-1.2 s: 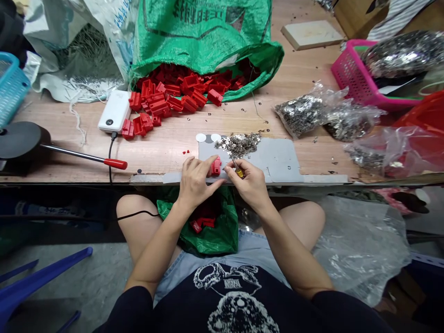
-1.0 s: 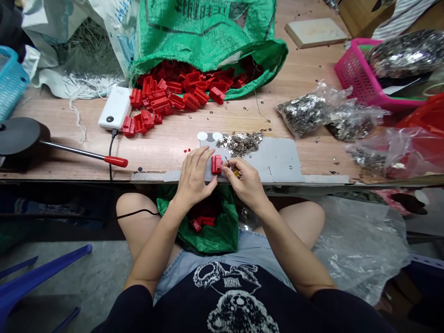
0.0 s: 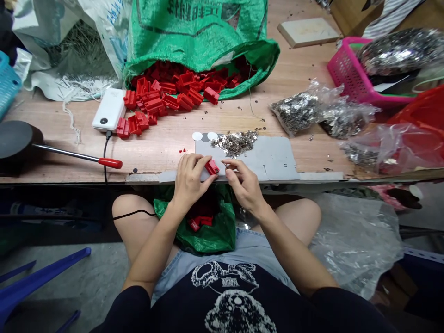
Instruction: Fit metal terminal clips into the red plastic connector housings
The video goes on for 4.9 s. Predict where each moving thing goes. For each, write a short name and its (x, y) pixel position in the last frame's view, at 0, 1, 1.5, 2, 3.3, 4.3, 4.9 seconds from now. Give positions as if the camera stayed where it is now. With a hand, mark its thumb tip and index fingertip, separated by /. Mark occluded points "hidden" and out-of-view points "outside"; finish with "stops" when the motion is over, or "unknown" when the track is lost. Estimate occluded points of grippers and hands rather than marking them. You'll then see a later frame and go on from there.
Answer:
small yellow-handled screwdriver: (234, 171) (227, 180) (228, 184) (242, 164) (230, 178) (284, 134) (284, 145)
left hand: (214, 174)/(212, 158) (216, 172)/(218, 172) (217, 171)/(219, 168) (215, 176)/(217, 179) (219, 180)/(216, 162) (211, 171)/(213, 154) (221, 171)/(212, 152)
right hand: (225, 172)/(221, 165) (225, 178)/(220, 174) (221, 180)/(216, 181) (236, 162)/(237, 153) (224, 177)/(221, 182) (274, 136)/(269, 135) (274, 144)/(272, 141)

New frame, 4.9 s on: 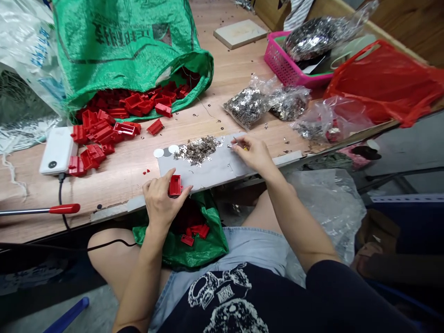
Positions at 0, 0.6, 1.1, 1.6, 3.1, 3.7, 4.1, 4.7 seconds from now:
small yellow-handled screwdriver: (241, 144) (245, 149) (211, 170) (188, 176) (191, 191) (191, 192) (191, 190) (200, 184)
left hand: (188, 185)/(175, 170) (186, 193)/(179, 170) (188, 195)/(175, 170) (189, 197)/(171, 169) (183, 188)/(177, 179) (183, 190)/(177, 179) (184, 189)/(177, 179) (182, 190)/(172, 175)
right hand: (232, 145)/(231, 143) (237, 153)/(235, 153) (198, 175)/(198, 170) (179, 180)/(175, 180) (183, 187)/(177, 182) (186, 189)/(180, 186) (186, 187)/(181, 186) (200, 184)/(193, 176)

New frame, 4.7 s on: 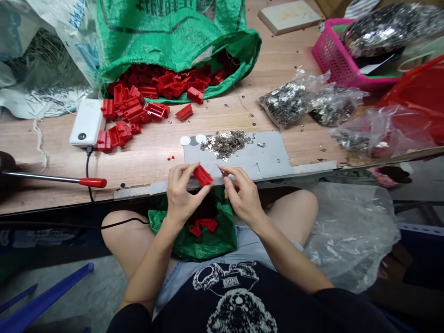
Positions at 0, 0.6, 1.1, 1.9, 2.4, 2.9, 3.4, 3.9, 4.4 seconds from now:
small yellow-handled screwdriver: (228, 178) (243, 150) (250, 151) (244, 155) (221, 180) (221, 183) (220, 188) (220, 188) (222, 185)
left hand: (207, 180)/(200, 163) (209, 179)/(196, 160) (206, 178)/(197, 165) (210, 183)/(204, 163) (207, 183)/(204, 161) (208, 182)/(204, 162) (210, 182)/(211, 183) (210, 181)/(211, 184) (210, 181)/(213, 177)
right hand: (228, 177)/(220, 168) (238, 155)/(237, 154) (245, 156)/(242, 155) (234, 160)/(238, 162) (213, 183)/(211, 185) (214, 184)/(210, 183) (220, 191)/(214, 184) stops

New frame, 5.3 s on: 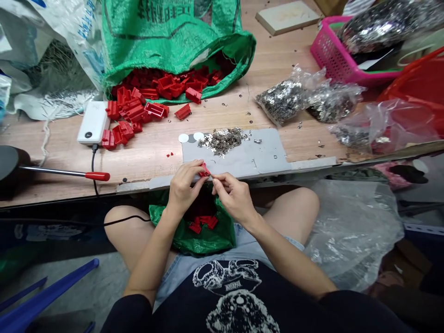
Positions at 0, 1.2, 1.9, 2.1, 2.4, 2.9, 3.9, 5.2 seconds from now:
small yellow-handled screwdriver: (216, 180) (227, 190) (215, 179) (216, 179) (217, 179) (217, 179) (221, 164) (219, 174)
left hand: (205, 176)/(207, 171) (203, 181)/(207, 161) (204, 176)/(204, 173) (206, 176)/(203, 175) (206, 176)/(203, 175) (206, 173)/(205, 167) (207, 173)/(207, 165) (209, 174)/(209, 161)
right hand: (212, 181)/(209, 180) (225, 182)/(222, 179) (213, 180)/(206, 171) (214, 179)/(207, 171) (215, 177)/(208, 171) (216, 181)/(209, 171) (208, 167)/(215, 171) (218, 176)/(211, 177)

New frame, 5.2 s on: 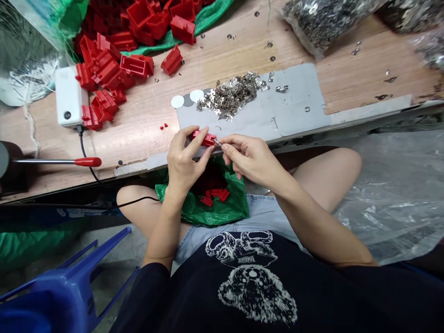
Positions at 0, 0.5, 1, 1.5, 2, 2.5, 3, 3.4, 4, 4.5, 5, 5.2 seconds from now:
red plastic connector housing: (172, 61) (172, 61) (172, 61) (172, 61) (172, 61) (185, 92) (201, 142) (202, 143) (206, 138) stops
small yellow-handled screwdriver: (222, 144) (230, 151) (225, 143) (222, 143) (212, 129) (200, 112) (241, 136) (292, 89) (303, 90) stops
left hand: (211, 146)/(209, 128) (211, 145)/(209, 129) (210, 146)/(208, 129) (206, 146)/(205, 132) (214, 196)/(215, 180) (194, 161)/(196, 156) (204, 150)/(200, 123) (207, 150)/(198, 120) (211, 173)/(210, 173) (218, 191)/(219, 187) (217, 188)/(218, 184) (218, 191)/(220, 188)
right hand: (220, 147)/(213, 149) (221, 150)/(213, 155) (224, 145)/(214, 147) (220, 148)/(216, 158) (176, 92)/(169, 75) (183, 112)/(183, 114) (237, 133)/(223, 129) (280, 90)/(276, 90) (286, 90)/(281, 90) stops

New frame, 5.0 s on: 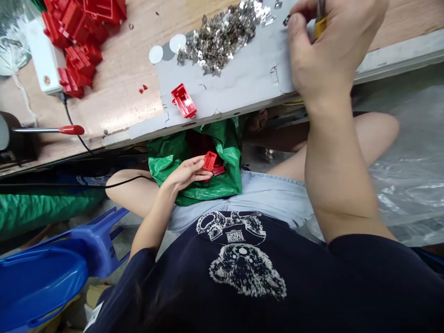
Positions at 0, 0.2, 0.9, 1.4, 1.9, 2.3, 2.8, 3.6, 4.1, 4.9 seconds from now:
red plastic connector housing: (184, 101) (184, 101) (184, 101) (184, 101) (184, 101) (184, 101) (184, 101) (170, 101) (162, 108) (174, 111)
small yellow-handled screwdriver: (321, 20) (319, 19) (321, 22) (319, 18) (318, 20) (317, 21) (303, 30) (294, 34) (303, 24) (177, 89)
small metal terminal clip: (287, 20) (285, 20) (286, 23) (285, 24) (284, 24) (284, 25) (272, 39) hidden hidden hidden
left hand: (207, 161)/(210, 158) (205, 164)/(210, 161) (195, 151)/(191, 139) (205, 160)/(205, 150) (203, 168)/(191, 152) (198, 169)/(196, 156) (191, 126)/(164, 90) (162, 97)/(163, 92) (172, 126)/(152, 78) (184, 126)/(147, 73)
right hand: (289, 23)/(288, 16) (288, 22)/(285, 20) (288, 23)/(289, 20) (286, 25)/(286, 22) (287, 28)/(286, 22) (285, 31)/(284, 24) (276, 41)/(275, 42) (275, 39)/(270, 39) (275, 34)/(281, 38) (164, 98)/(162, 97)

